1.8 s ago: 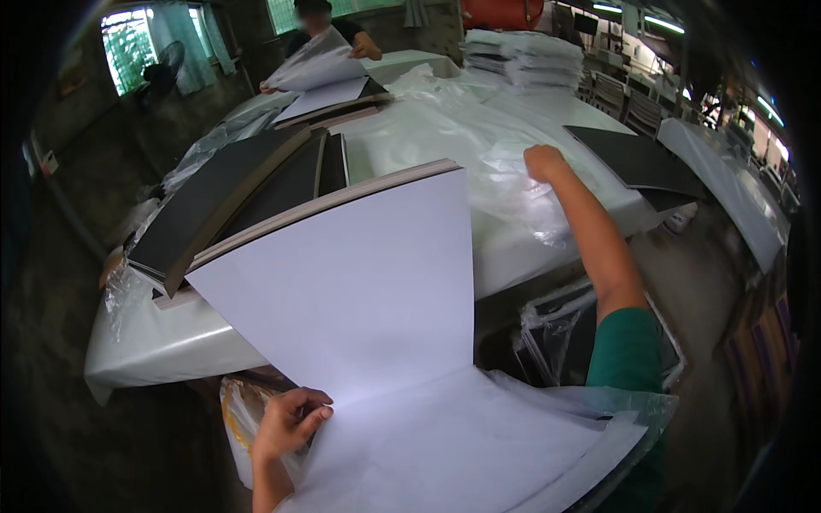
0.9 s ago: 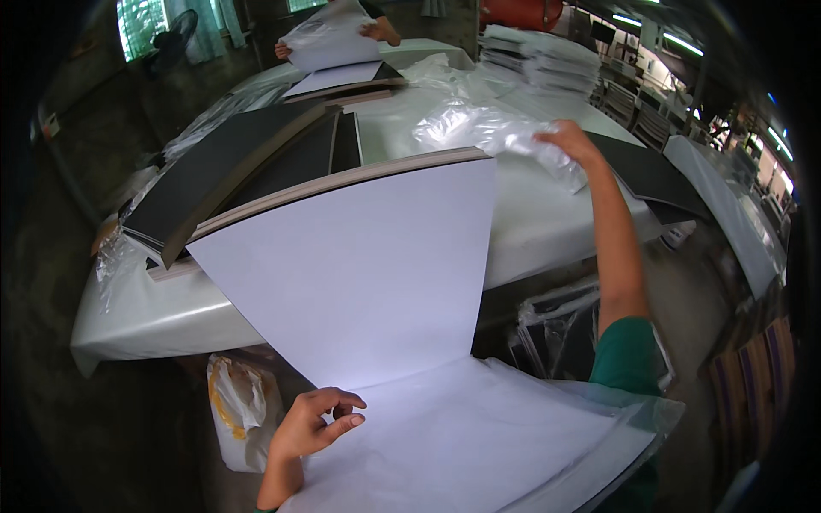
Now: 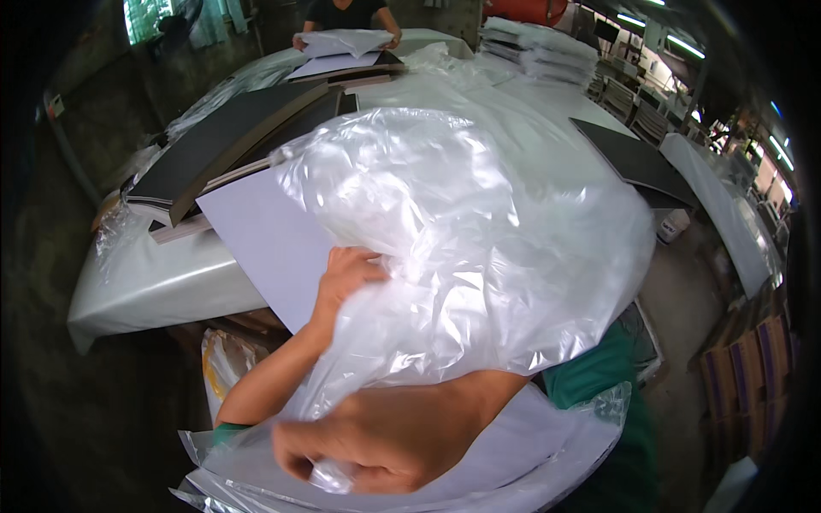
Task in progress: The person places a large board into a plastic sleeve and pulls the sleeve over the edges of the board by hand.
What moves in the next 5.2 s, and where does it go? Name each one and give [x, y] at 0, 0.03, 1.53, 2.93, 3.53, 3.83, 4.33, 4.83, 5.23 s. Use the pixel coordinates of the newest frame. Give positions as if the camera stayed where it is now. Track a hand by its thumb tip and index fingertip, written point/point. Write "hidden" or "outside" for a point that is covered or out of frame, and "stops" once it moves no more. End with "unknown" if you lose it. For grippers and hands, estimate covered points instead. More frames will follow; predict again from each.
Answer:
bunch of clear plastic sleeves: [449, 256] [443, 264] [399, 320] [371, 293] [365, 353] [348, 302] [360, 303] [356, 296] [347, 324]
left hand: [374, 289]/[373, 259] [371, 291]/[374, 266] [283, 297]/[288, 271] [348, 279]/[348, 257] [410, 461]/[453, 450] [415, 415]/[437, 398] [329, 303]/[340, 259] [286, 244]/[316, 240] [376, 304]/[365, 301]
right hand: [342, 484]/[283, 446] [358, 489]/[294, 459] [468, 243]/[452, 237] [379, 249]/[369, 192] [396, 244]/[358, 274] [377, 182]/[362, 185] [408, 298]/[370, 274] [433, 196]/[392, 210] [362, 265]/[352, 287]

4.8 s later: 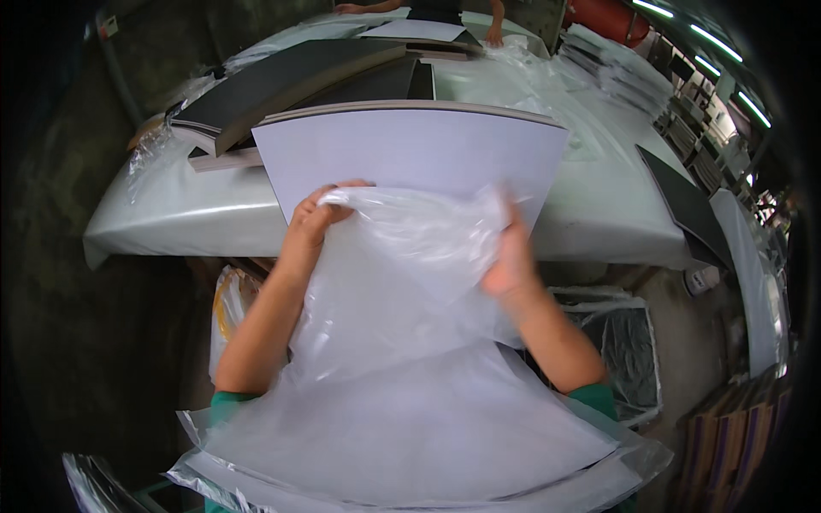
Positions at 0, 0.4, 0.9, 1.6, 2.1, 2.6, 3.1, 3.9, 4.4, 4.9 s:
bunch of clear plastic sleeves: [404, 269] [384, 295] [439, 297] [426, 302] [431, 307] [454, 327] [516, 301] [548, 277] [563, 301] [534, 317]
large black-and-white board: [410, 167] [410, 167] [410, 167] [410, 167] [410, 167] [410, 167] [410, 167] [392, 225] [396, 257] [415, 405]
clear plastic sleeve: hidden hidden hidden hidden hidden [405, 281] [439, 323] [400, 164] [400, 230] [415, 405]
left hand: [344, 199]/[374, 202] [420, 281]/[408, 275] [420, 259]/[413, 234] [374, 265]/[384, 270] [398, 251]/[398, 265] [387, 329]/[397, 328] [333, 314]/[341, 310] [245, 155]/[263, 106] [244, 213]/[266, 216] [334, 330]/[337, 326]
right hand: [503, 185]/[457, 189] [413, 238]/[395, 257] [457, 250]/[456, 230] [455, 261]/[449, 241] [483, 261]/[461, 255] [530, 303]/[510, 291] [586, 256]/[569, 235] [598, 159]/[599, 126] [602, 228]/[598, 200] [491, 316]/[488, 312]

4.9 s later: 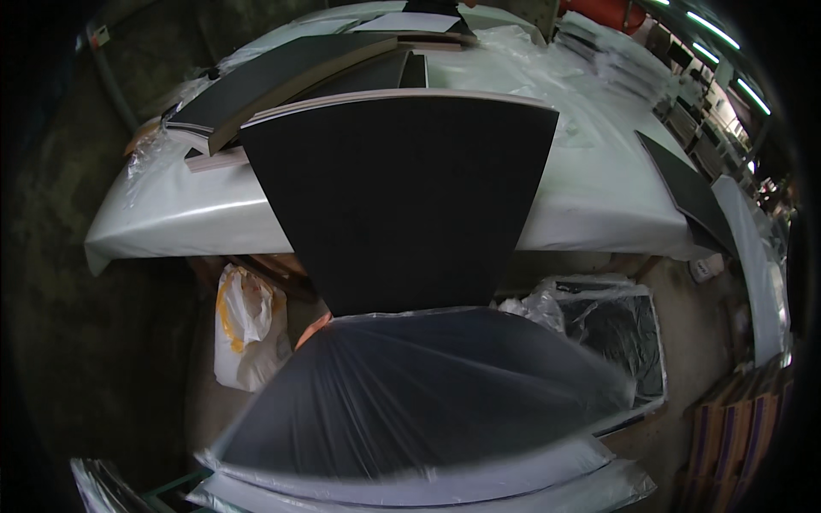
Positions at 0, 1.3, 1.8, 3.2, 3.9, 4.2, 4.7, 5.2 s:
bunch of clear plastic sleeves: [536, 308] [434, 283] [435, 285] [546, 328] [518, 278] [516, 281] [513, 337] [522, 317]
large black-and-white board: [417, 398] [393, 410] [393, 410] [393, 410] [393, 410] [393, 410] [393, 410] hidden
large black-and-white board: [404, 199] [404, 199] [404, 199] [404, 199] [382, 201] [380, 220] [408, 211] [417, 410]
clear plastic sleeve: [417, 398] [393, 410] [393, 410] [393, 410] [393, 410] [393, 410] [393, 410] hidden
clear plastic sleeve: hidden hidden hidden [452, 306] [371, 189] [382, 225] [409, 217] [418, 410]
left hand: [335, 323]/[338, 319] [379, 239]/[387, 264] [391, 257]/[396, 261] [302, 291]/[310, 282] [204, 200]/[224, 170] [234, 216]/[240, 193] [296, 289]/[306, 286] [335, 318]/[334, 319]
right hand: [492, 307]/[490, 304] [434, 240]/[423, 232] [439, 237]/[427, 233] [563, 241]/[551, 233] [600, 169]/[606, 155] [593, 209]/[600, 184] [518, 299]/[518, 300] [512, 279]/[512, 282]

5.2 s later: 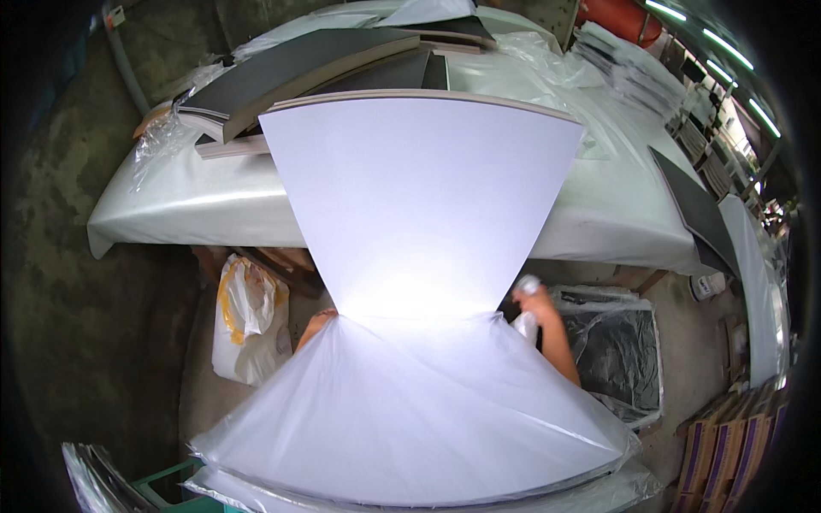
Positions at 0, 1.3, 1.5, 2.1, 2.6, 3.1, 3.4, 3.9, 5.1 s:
bunch of clear plastic sleeves: [523, 321] [433, 288] [434, 281] [461, 285] [456, 291] [459, 280] [455, 283] [534, 311] [550, 268]
clear plastic sleeve: hidden hidden hidden hidden hidden hidden hidden [403, 279] [429, 157]
left hand: [336, 317]/[334, 318] [399, 243]/[401, 251] [402, 246]/[406, 259] [387, 231]/[394, 255] [383, 221]/[399, 230] [394, 225]/[402, 240] [392, 228]/[397, 239] [330, 263]/[355, 270] [271, 170]/[279, 136]
right hand: [515, 283]/[515, 286] [429, 243]/[428, 233] [432, 243]/[430, 231] [481, 263]/[467, 243] [477, 259]/[464, 242] [487, 221]/[476, 214] [486, 242]/[468, 236] [540, 261]/[530, 260] [614, 151]/[614, 141]

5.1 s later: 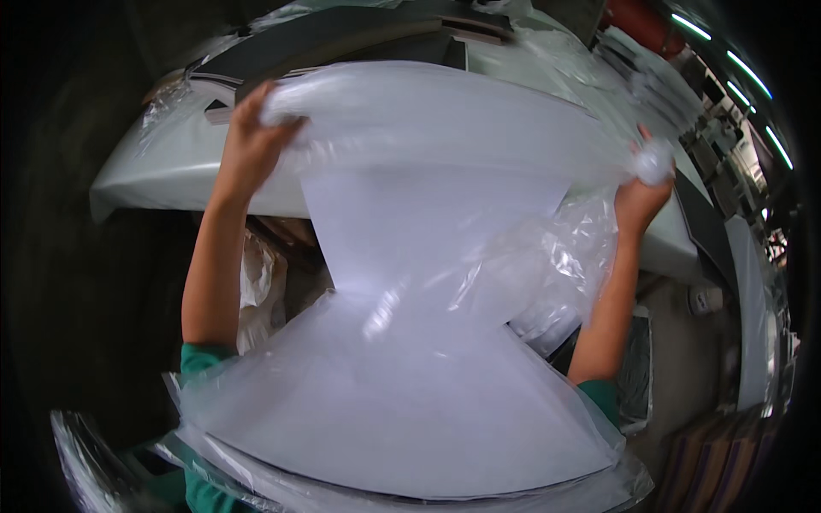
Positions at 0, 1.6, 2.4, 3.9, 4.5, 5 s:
bunch of clear plastic sleeves: [558, 263] [567, 258] [463, 276] [567, 293] [550, 250] [525, 308]
large black-and-white board: [436, 186] [406, 398] stops
large black-and-white board: hidden [430, 165] [430, 165] [430, 165] [410, 185] [425, 181]
clear plastic sleeve: [449, 128] [406, 398] stops
clear plastic sleeve: hidden hidden hidden [458, 275] [411, 139] [425, 181]
left hand: [282, 133]/[293, 99] [313, 236]/[315, 237] [418, 225]/[413, 237] [337, 290]/[347, 285] [251, 145]/[274, 96] [285, 220]/[298, 215]
right hand: [634, 153]/[636, 143] [619, 198]/[590, 163] [449, 215]/[449, 211] [623, 251]/[605, 217] [599, 157]/[601, 134] [546, 246]/[543, 249]

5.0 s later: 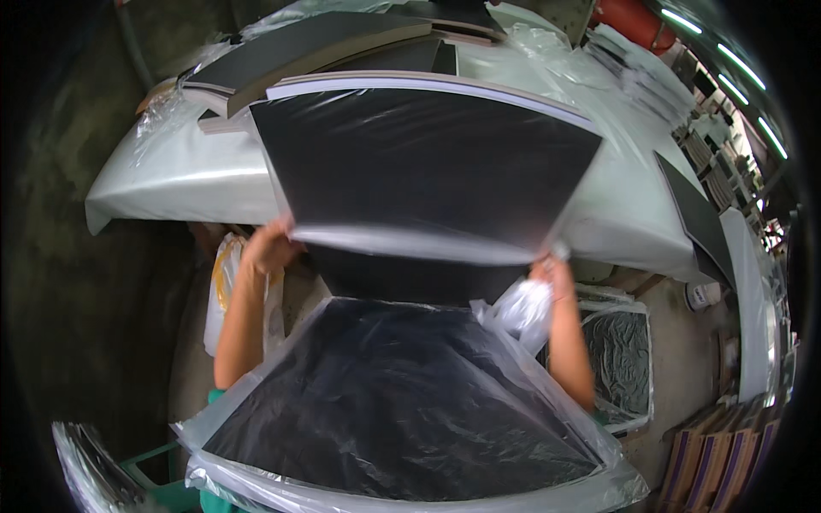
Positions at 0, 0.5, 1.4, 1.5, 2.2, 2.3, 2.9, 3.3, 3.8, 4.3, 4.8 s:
bunch of clear plastic sleeves: [523, 310] [514, 328] [450, 248] [451, 249] [450, 261] [450, 262] [466, 263] [529, 295] [546, 314] [544, 336] [556, 279]
large black-and-white board: [423, 186] [419, 279] [406, 410] stops
large black-and-white board: [430, 85] [430, 85] [430, 85] [430, 85] [430, 85] [430, 85] [430, 85] [430, 85] [430, 85] [430, 85] [420, 187]
clear plastic sleeve: [423, 186] [419, 279] [406, 410] stops
clear plastic sleeve: hidden hidden hidden hidden hidden hidden [419, 246] [404, 263] [460, 289] [421, 291] [425, 156]
left hand: [285, 225]/[297, 220] [319, 294]/[322, 297] [419, 231]/[414, 241] [407, 232]/[402, 245] [413, 231]/[412, 239] [418, 239]/[415, 248] [389, 207]/[404, 220] [318, 211]/[338, 230] [360, 281]/[366, 277] [309, 291]/[322, 279] [250, 160]/[279, 108]
right hand: [544, 248]/[541, 252] [519, 292]/[515, 290] [444, 230]/[435, 206] [446, 222]/[438, 203] [446, 227]/[443, 215] [447, 225]/[445, 217] [460, 265]/[466, 245] [544, 260]/[535, 241] [588, 210]/[566, 206] [588, 249]/[579, 232] [604, 171]/[614, 151]

